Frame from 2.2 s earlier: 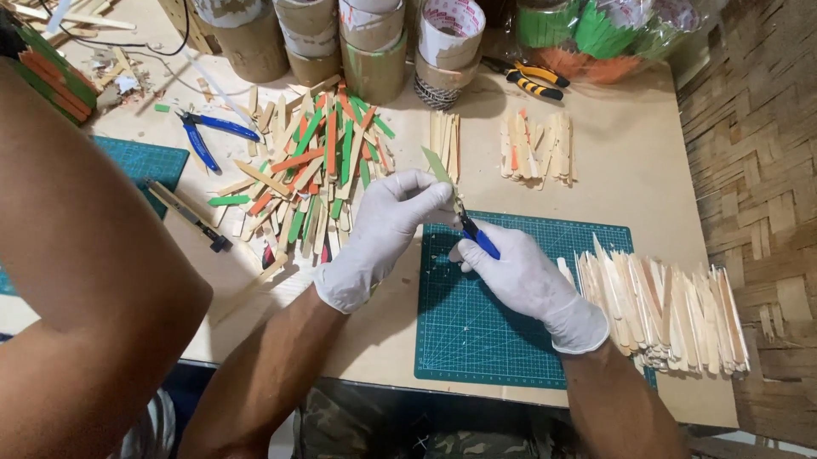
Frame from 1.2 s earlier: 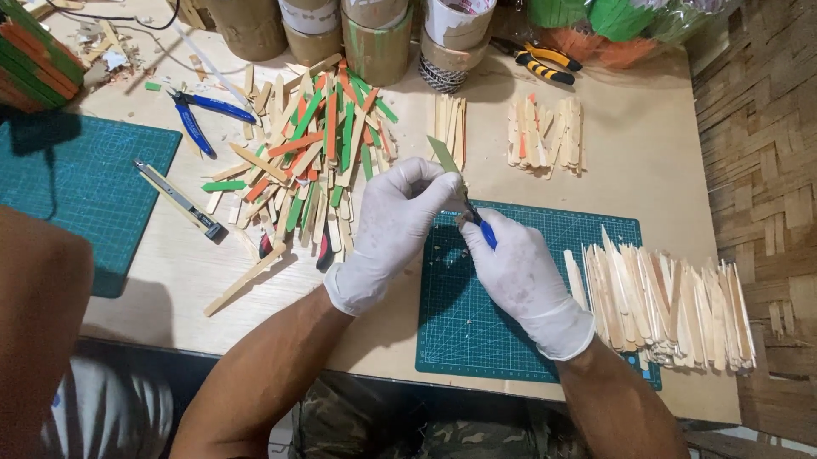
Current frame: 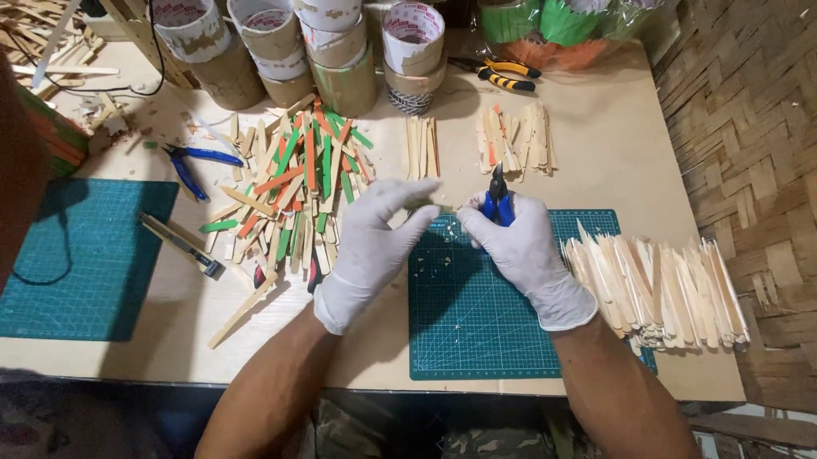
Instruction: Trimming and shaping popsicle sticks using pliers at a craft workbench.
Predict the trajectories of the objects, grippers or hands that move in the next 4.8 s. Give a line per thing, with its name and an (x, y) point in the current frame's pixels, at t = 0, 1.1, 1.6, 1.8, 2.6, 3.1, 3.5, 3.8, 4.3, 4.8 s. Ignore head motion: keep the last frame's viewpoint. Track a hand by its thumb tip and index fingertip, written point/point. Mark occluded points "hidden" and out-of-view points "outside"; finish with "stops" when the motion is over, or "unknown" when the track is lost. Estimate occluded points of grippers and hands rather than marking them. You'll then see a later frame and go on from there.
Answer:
blue-handled cutting pliers: (499, 204) (465, 222) (466, 222) (466, 222) (464, 224) (485, 214) (497, 207) (502, 202) (491, 208) (463, 232)
pointed wooden popsicle stick: (443, 207) (442, 200) (444, 200) (444, 201) (442, 202) (445, 206) (450, 216) (436, 209) (433, 203) (421, 192)
left hand: (443, 211)/(440, 181) (434, 208)/(449, 180) (434, 209)/(446, 184) (435, 212)/(450, 184) (438, 213)/(451, 188) (440, 215)/(437, 173) (460, 229)/(449, 213) (461, 219)/(449, 196) (454, 211)/(452, 211) (440, 200)/(439, 202)
right hand: (461, 213)/(467, 216) (446, 213)/(449, 232) (447, 213)/(449, 230) (447, 211)/(449, 230) (449, 215)/(452, 229) (459, 213)/(463, 241) (462, 214)/(466, 204) (455, 202)/(464, 206) (457, 204)/(458, 220) (446, 234)/(448, 242)

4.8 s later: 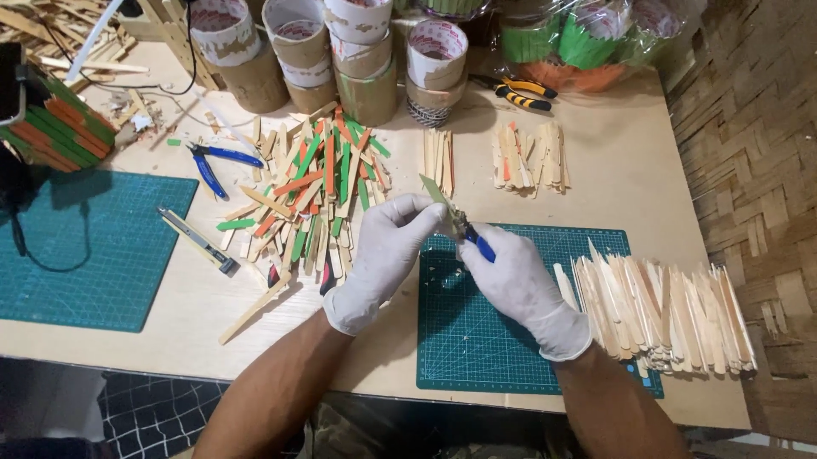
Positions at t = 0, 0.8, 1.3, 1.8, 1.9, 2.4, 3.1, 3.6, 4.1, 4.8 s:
blue-handled cutting pliers: (477, 241) (520, 219) (538, 205) (477, 244) stops
pointed wooden popsicle stick: (440, 199) (474, 221) (481, 212) (470, 197) (470, 198) (475, 204) (474, 207) (473, 208) stops
left hand: (458, 208)/(457, 210) (473, 236)/(475, 239) (463, 224)/(467, 224) (448, 213)/(446, 214) (452, 214)/(450, 217) (457, 221)/(456, 224) (454, 223)/(454, 225) (454, 224)/(455, 227) stops
right hand: (461, 242)/(461, 250) (469, 218)/(482, 209) (500, 199)/(500, 206) (464, 238)/(469, 232) (462, 239)/(468, 233) (465, 239)/(469, 231) (466, 244)/(469, 236) stops

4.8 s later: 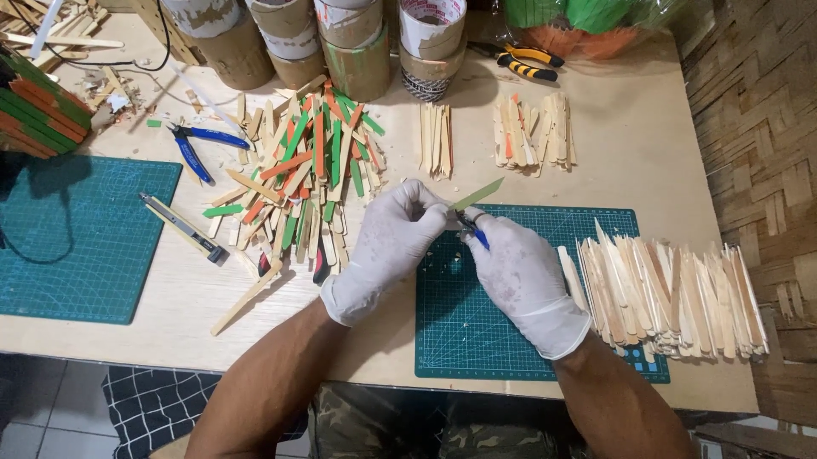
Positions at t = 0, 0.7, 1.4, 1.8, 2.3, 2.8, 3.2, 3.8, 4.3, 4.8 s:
blue-handled cutting pliers: (476, 232) (475, 232) (471, 241) (549, 188) (569, 188) (529, 196) (491, 238) (480, 287) stops
pointed wooden popsicle stick: (476, 195) (473, 194) (479, 189) (475, 179) (482, 179) (467, 228) (429, 173) (447, 189) (438, 182) (450, 170)
left hand: (453, 211)/(451, 216) (455, 211)/(455, 215) (454, 208)/(459, 209) (442, 194)/(449, 202) (425, 175)/(437, 170) (471, 219)/(473, 221) (431, 175)/(423, 178) (449, 188)/(442, 187) (446, 191)/(451, 181) (435, 189)/(450, 161)
right hand: (469, 232)/(470, 218) (469, 232)/(471, 222) (455, 242)/(456, 261) (504, 179)/(504, 187) (518, 165)/(520, 174) (477, 189)/(482, 192) (463, 244)/(478, 230) (471, 207)/(473, 198) (445, 231)/(455, 227) outside

